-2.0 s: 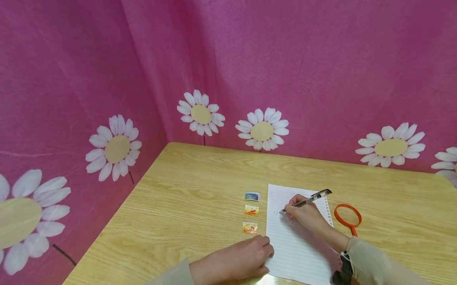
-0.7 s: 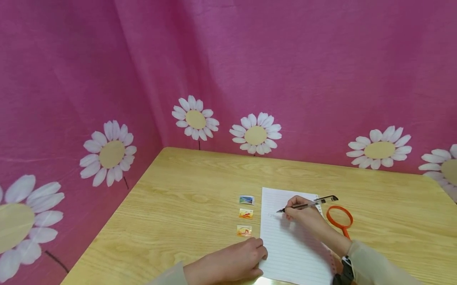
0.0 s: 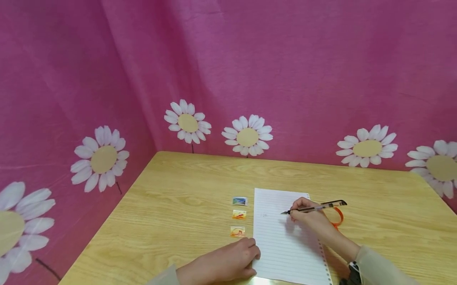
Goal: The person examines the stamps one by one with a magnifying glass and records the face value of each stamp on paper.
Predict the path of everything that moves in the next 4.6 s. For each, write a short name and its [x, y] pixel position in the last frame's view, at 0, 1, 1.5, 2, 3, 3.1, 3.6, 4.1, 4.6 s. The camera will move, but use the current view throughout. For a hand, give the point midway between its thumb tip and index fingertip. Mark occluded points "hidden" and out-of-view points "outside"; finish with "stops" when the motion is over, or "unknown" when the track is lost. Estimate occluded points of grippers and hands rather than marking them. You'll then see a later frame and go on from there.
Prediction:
black pen: [314, 208] [350, 211] [362, 212] [374, 214] [395, 217] [395, 217] [397, 218] [389, 217] [387, 224]
right hand: [291, 209] [320, 208] [330, 208] [341, 210] [359, 210] [360, 208] [362, 205] [361, 203] [369, 203]

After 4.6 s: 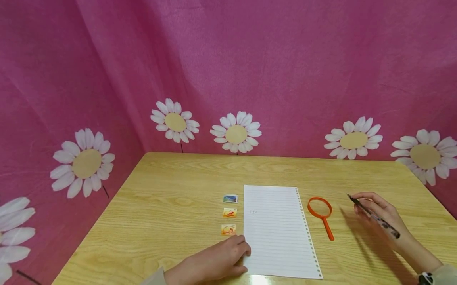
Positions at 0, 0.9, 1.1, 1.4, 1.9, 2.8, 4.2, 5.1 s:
black pen: [372, 215] [350, 225] [350, 225] [350, 225] [346, 225] stops
left hand: [250, 258] [250, 258] [250, 258] [250, 254] [239, 228] [227, 208] [230, 210] [230, 210]
right hand: [354, 195] [337, 202] [338, 203] [339, 202] [336, 206] [327, 220] stops

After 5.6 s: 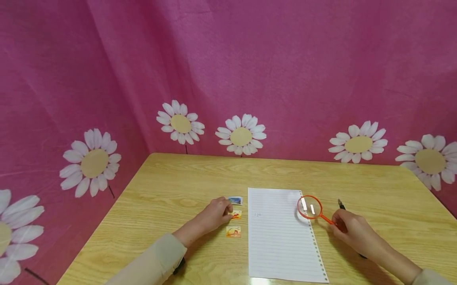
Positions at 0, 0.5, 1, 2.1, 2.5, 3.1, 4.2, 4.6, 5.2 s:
orange magnifying glass: [318, 213] [314, 214] [307, 212] [287, 211] [280, 211] [270, 211] [256, 214] [253, 214] [252, 215]
right hand: [330, 221] [326, 220] [317, 217] [301, 215] [294, 214] [284, 213] [270, 214] [267, 214] [265, 214]

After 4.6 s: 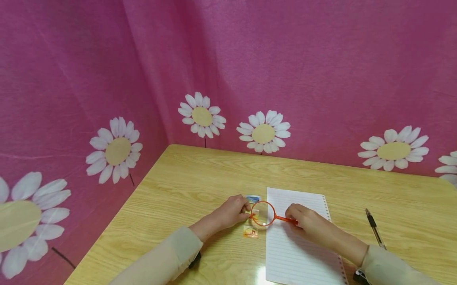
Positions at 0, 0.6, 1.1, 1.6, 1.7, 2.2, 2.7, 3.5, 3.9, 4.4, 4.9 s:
orange magnifying glass: [273, 216] [271, 217] [271, 217] [271, 217] [272, 217] [276, 218] [285, 219] [303, 222] [313, 224] [324, 227] [335, 229]
right hand: [288, 218] [286, 218] [286, 218] [286, 218] [286, 218] [291, 219] [299, 219] [315, 224] [327, 228] [338, 230] [350, 234]

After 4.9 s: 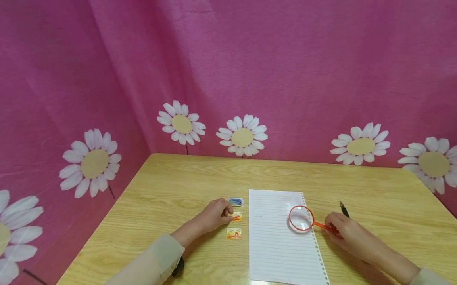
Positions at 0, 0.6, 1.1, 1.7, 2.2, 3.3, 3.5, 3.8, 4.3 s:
orange magnifying glass: [311, 222] [321, 223] [326, 220] [329, 214] [331, 214] [326, 217] stops
right hand: [324, 226] [335, 228] [336, 226] [338, 224] [339, 223] [332, 230] [331, 232] [330, 232] [334, 228]

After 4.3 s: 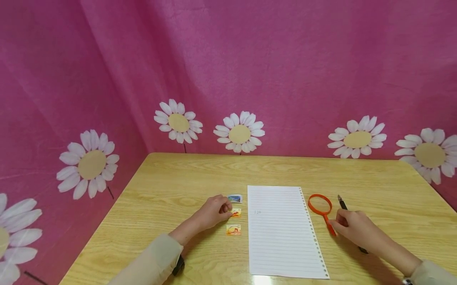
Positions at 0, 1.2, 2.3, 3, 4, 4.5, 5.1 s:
black pen: [351, 224] [352, 225] [352, 224] [356, 223] [363, 222] [343, 203] [360, 193]
left hand: [234, 209] [252, 234] [254, 256] stops
right hand: [331, 221] [335, 203] [338, 202] [341, 198] [352, 200] [339, 194] [329, 191]

